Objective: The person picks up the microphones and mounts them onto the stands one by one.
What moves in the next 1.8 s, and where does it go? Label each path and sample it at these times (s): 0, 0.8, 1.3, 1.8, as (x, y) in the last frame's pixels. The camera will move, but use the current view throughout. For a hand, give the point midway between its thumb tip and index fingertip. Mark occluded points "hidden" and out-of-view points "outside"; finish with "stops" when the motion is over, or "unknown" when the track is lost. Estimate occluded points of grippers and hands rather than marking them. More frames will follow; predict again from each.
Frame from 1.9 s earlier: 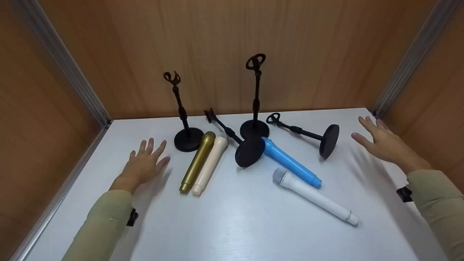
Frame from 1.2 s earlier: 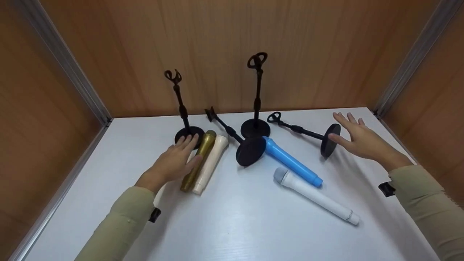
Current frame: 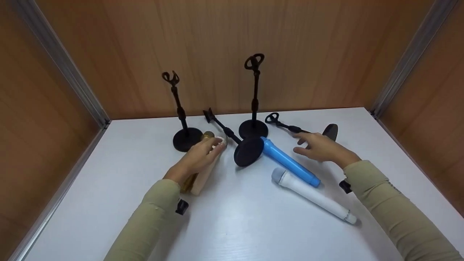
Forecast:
blue microphone: (289, 162) (288, 161) (289, 158) (284, 140)
left hand: (221, 142) (216, 159) (215, 158) (223, 150)
right hand: (290, 145) (278, 158) (279, 155) (278, 136)

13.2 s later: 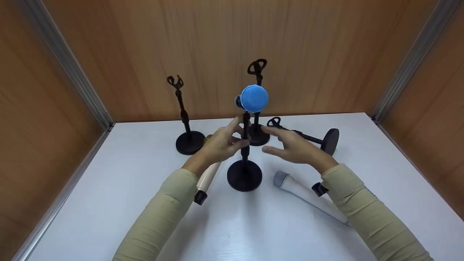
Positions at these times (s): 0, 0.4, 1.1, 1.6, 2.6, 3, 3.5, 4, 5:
blue microphone: (252, 99) (252, 99) (252, 99) (254, 99) (249, 99) (250, 99) (250, 103) (249, 108) (248, 114)
left hand: (246, 129) (246, 132) (247, 144) (248, 146) (247, 145) stops
right hand: (258, 138) (242, 171) (244, 176) (240, 169) stops

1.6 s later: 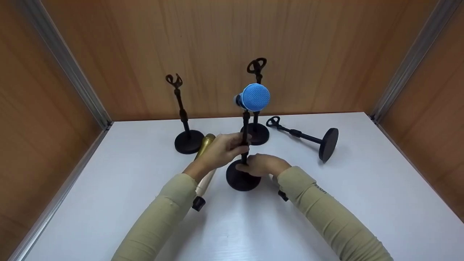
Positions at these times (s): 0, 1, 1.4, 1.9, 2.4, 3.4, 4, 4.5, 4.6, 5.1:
blue microphone: (253, 98) (248, 98) (249, 98) (249, 103) (249, 107) (248, 113) stops

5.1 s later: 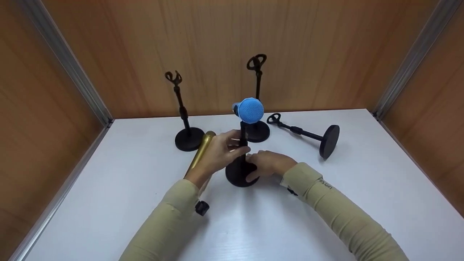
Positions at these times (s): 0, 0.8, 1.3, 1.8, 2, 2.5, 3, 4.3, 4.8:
left hand: (245, 142) (244, 143) (245, 144) (246, 144) (246, 144) (247, 147) (246, 147) (246, 151) (234, 170)

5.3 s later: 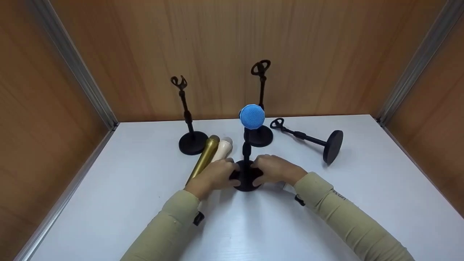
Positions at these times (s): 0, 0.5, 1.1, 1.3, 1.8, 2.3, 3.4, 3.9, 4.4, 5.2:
blue microphone: (252, 116) (252, 116) (252, 111) (249, 106) (242, 94) (238, 88) stops
black microphone stand: (246, 155) (247, 155) (247, 150) (244, 145) (239, 133) (235, 127) stops
cream microphone: (220, 155) (220, 155) (220, 155) (220, 155) (223, 141) (218, 135) (212, 140) (212, 140) (212, 140) (207, 148)
gold microphone: (202, 163) (202, 163) (202, 163) (202, 163) (201, 156) (196, 153) (197, 152) (197, 152) (197, 152) (200, 156)
left hand: (236, 178) (237, 178) (236, 177) (235, 172) (230, 161) (228, 154) (227, 154) (224, 151) (193, 143) (191, 150)
right hand: (250, 180) (250, 179) (249, 175) (247, 170) (242, 158) (238, 149) (237, 148) (238, 151) (219, 155) (201, 156)

